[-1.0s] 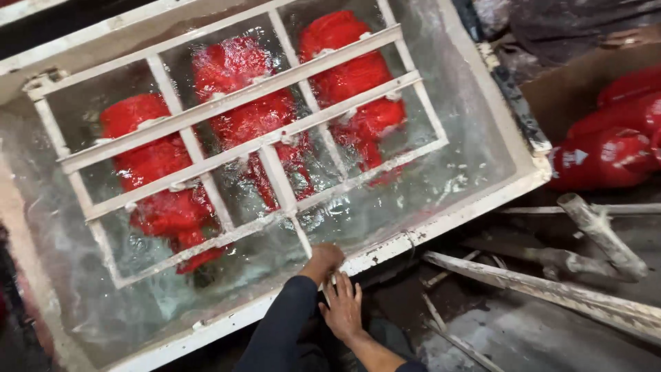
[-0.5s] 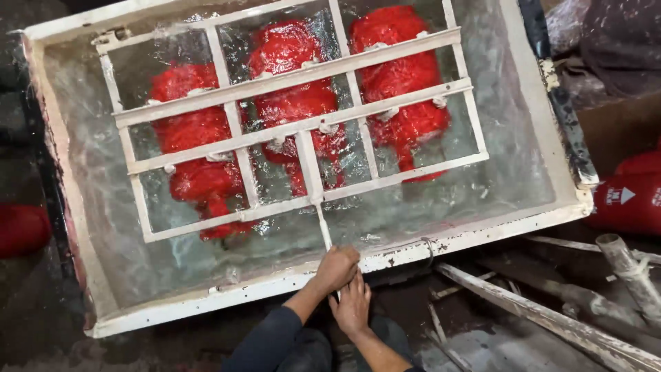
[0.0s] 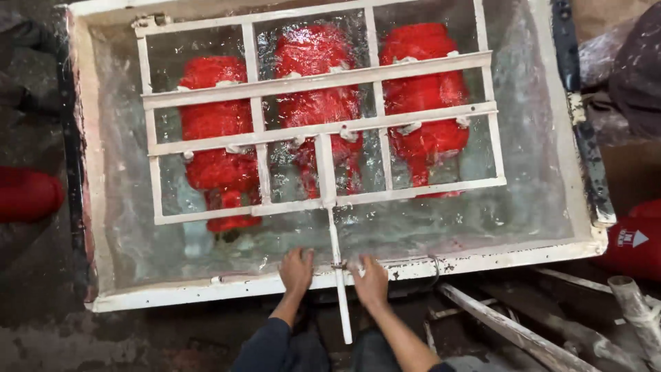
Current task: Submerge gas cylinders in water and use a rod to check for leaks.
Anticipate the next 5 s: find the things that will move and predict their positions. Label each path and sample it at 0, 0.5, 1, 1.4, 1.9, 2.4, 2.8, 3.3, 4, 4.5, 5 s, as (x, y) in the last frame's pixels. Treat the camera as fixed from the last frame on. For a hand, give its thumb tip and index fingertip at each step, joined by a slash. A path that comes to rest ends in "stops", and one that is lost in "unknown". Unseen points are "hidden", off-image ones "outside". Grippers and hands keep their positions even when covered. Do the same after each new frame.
right hand: (349, 266)/(361, 256) (341, 223)/(342, 217) (329, 212)/(332, 204) (317, 215)/(321, 204) (310, 221)/(314, 209) (326, 231)/(331, 218) (366, 248)/(375, 241) (369, 246)/(381, 246) (365, 248)/(378, 245) stops

